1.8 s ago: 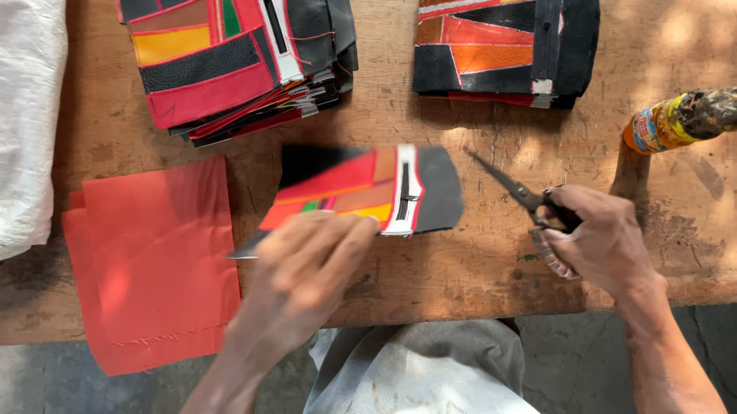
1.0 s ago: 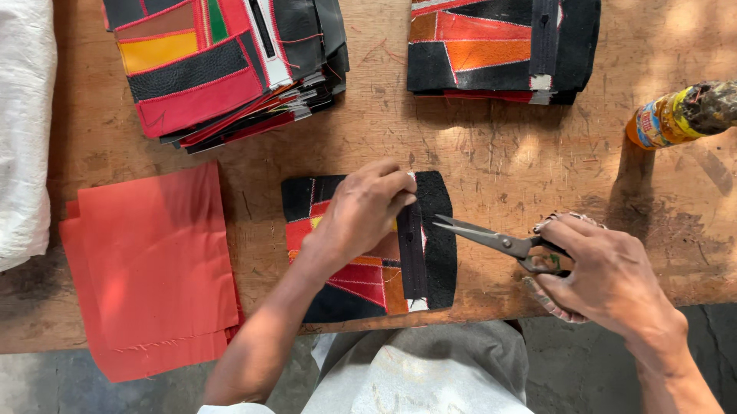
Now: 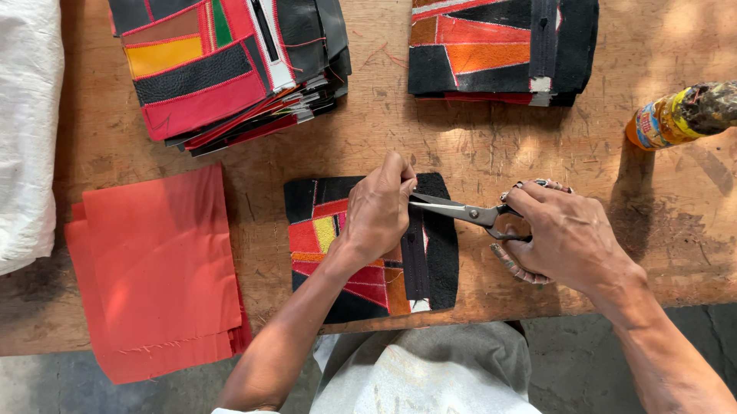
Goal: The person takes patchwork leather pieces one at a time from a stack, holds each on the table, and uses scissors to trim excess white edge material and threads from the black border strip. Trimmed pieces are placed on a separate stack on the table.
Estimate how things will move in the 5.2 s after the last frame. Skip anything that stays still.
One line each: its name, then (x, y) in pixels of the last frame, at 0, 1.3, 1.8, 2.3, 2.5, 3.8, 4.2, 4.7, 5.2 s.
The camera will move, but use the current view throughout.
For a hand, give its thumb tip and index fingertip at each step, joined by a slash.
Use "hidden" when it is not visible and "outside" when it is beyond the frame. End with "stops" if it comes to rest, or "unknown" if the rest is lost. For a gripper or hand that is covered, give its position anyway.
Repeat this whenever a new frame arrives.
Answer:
black metal scissors with wrapped handles: (484, 216) (494, 233) (496, 228) (508, 217) (514, 223) (552, 182) (496, 199) (494, 191) (533, 236)
patchwork leather piece with two yellow patches: (373, 246) (375, 246) (373, 249) (401, 255) (403, 259) (498, 21) (499, 28) stops
patchwork leather piece with green patch: (219, 45) (219, 45) (219, 45) (219, 45) (219, 45) (219, 45) (228, 29) (342, 185) (353, 214)
left hand: (413, 181)/(407, 180) (415, 197)/(405, 197) (303, 160)/(294, 182) (351, 258)/(322, 224) (372, 274)/(312, 220) (442, 24)/outside (270, 95)/(246, 49) (358, 250)/(358, 243) (411, 246)/(402, 240)
right hand: (507, 239)/(515, 214) (516, 258)/(529, 231) (509, 252)/(533, 234) (526, 239)/(534, 221) (534, 246)/(542, 227) (553, 210)/(566, 204) (504, 224)/(514, 208) (487, 209)/(501, 196) (556, 265)/(555, 216)

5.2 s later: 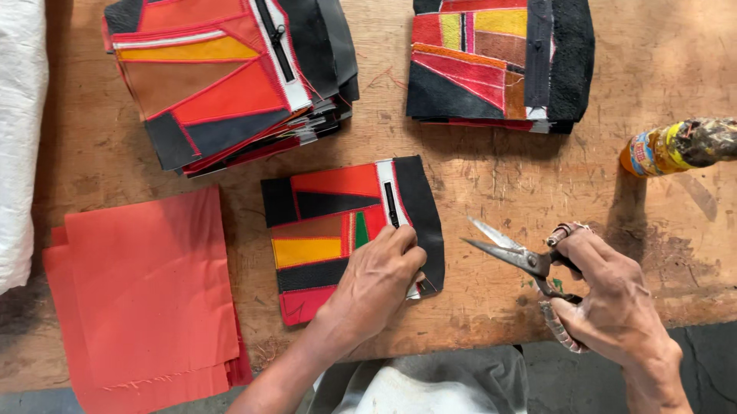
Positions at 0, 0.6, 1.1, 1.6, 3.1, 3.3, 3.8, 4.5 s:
black metal scissors with wrapped handles: (537, 265) (488, 277) (515, 263) (523, 284) (565, 263) (536, 264) (517, 242) (517, 234)
patchwork leather piece with green patch: (354, 237) (353, 238) (353, 237) (354, 238) (387, 262) stops
left hand: (418, 275)/(410, 268) (412, 249)/(407, 237) (397, 279)/(416, 277) (410, 275)/(411, 272) (408, 204)/(420, 185) (430, 210)/(424, 205) (435, 192)/(425, 195) (440, 194)/(426, 197)
right hand: (560, 294)/(558, 246) (511, 298)/(513, 258) (536, 279)/(544, 259) (546, 307)/(549, 260) (588, 291)/(592, 256) (554, 289)/(566, 256) (539, 266)/(550, 237) (540, 258)/(549, 225)

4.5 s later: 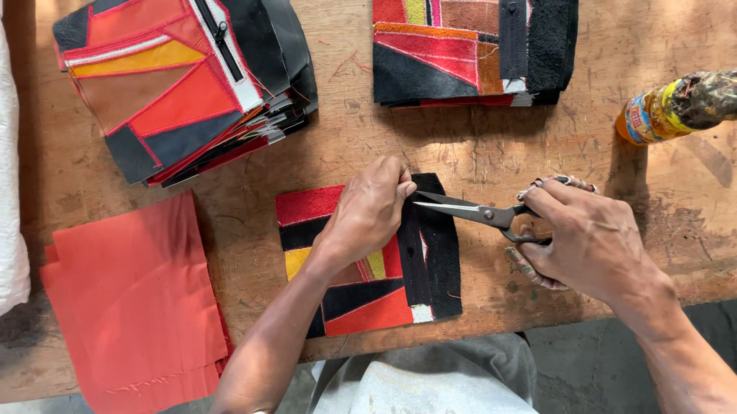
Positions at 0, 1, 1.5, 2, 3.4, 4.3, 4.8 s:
black metal scissors with wrapped handles: (499, 217) (514, 247) (516, 243) (503, 233) (549, 211) (514, 194) (466, 215)
patchwork leather piece with green patch: (371, 254) (371, 255) (371, 254) (371, 256) (393, 197) (473, 24) (473, 24)
patchwork leather piece with yellow wedge and white stripe: (173, 74) (173, 74) (173, 74) (173, 74) (173, 74) (173, 74) (158, 49)
left hand: (411, 181)/(397, 186) (395, 211)/(401, 207) (400, 214)/(403, 215) (410, 208)/(402, 205) (311, 218)/(286, 212) (305, 106)/(273, 44) (199, 85)/(192, 72)
right hand: (524, 241)/(531, 205) (535, 265)/(547, 238) (537, 269)/(544, 227) (511, 257)/(538, 224) (561, 233)/(582, 227) (527, 229)/(545, 184) (455, 247)/(480, 244)

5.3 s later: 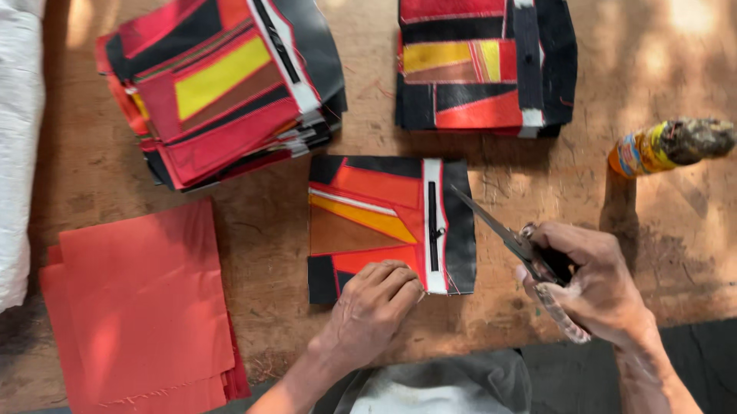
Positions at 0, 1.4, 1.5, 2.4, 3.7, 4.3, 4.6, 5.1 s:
black metal scissors with wrapped handles: (525, 251) (513, 278) (511, 277) (526, 235) (469, 95) (554, 230) (571, 218) (535, 140)
patchwork leather piece with yellow wedge and white stripe: (391, 228) (394, 229) (395, 229) (390, 218) (391, 195) (388, 203) stops
left hand: (414, 297)/(417, 283) (437, 251)/(445, 243) (441, 247)/(446, 241) (436, 267)/(441, 259) (418, 284)/(416, 196) (438, 245)/(447, 239) (442, 274)/(417, 192) (432, 259)/(430, 233)
right hand: (522, 271)/(539, 257) (535, 296)/(545, 264) (536, 296)/(546, 266) (544, 257)/(551, 226) (486, 119)/(498, 105) (583, 250)/(586, 224) (591, 238)/(601, 212) (552, 164)/(567, 166)

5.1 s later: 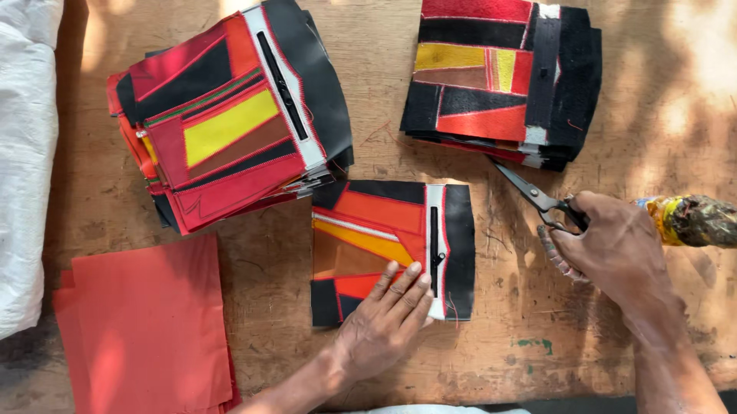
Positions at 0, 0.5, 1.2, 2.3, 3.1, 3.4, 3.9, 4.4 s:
black metal scissors with wrapped handles: (542, 201) (537, 190) (586, 220) (543, 284) (589, 254) (618, 255) (553, 286) (534, 271)
patchwork leather piece with yellow wedge and white stripe: (393, 252) (436, 214) (441, 198) (442, 198) (447, 188) (453, 312) (418, 278) (418, 279)
left hand: (427, 319)/(427, 291) (446, 269)/(452, 265) (466, 252)/(472, 241) (478, 238)/(489, 230) (432, 248)/(462, 222) (425, 241)/(462, 227) (428, 226)/(445, 222) (467, 219)/(455, 224)
right hand: (556, 228)/(572, 232) (546, 213)/(553, 212) (593, 253)/(606, 263) (555, 304)/(577, 285) (600, 274)/(614, 274) (627, 272)/(637, 265) (563, 305)/(583, 281) (550, 299)/(564, 261)

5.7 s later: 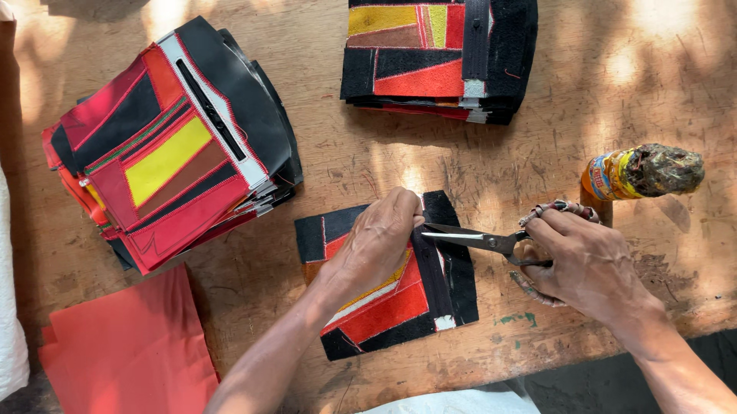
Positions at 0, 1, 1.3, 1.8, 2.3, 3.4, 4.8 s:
black metal scissors with wrapped handles: (501, 244) (528, 222) (534, 142) (483, 119) (470, 133) (484, 130) (470, 154)
patchwork leather piece with yellow wedge and white stripe: (389, 273) (448, 229) (460, 38) (437, 23) (432, 26) (433, 33) (433, 33)
crimson patchwork leather piece with bright yellow patch: (174, 153) (174, 153) (174, 153) (174, 153) (174, 153) (177, 152) (374, 202)
left hand: (417, 218)/(408, 218) (381, 238)/(387, 213) (379, 50)/(360, 2) (371, 27)/(370, 2) (400, 88)/(388, 33) (287, 161)/(266, 149) (434, 246)/(424, 222)
right hand: (527, 261)/(532, 232) (528, 236)/(543, 233) (507, 167)/(525, 176) (466, 149)/(480, 154) (459, 161)/(474, 161) (468, 166)/(480, 164) (454, 175)/(481, 173)

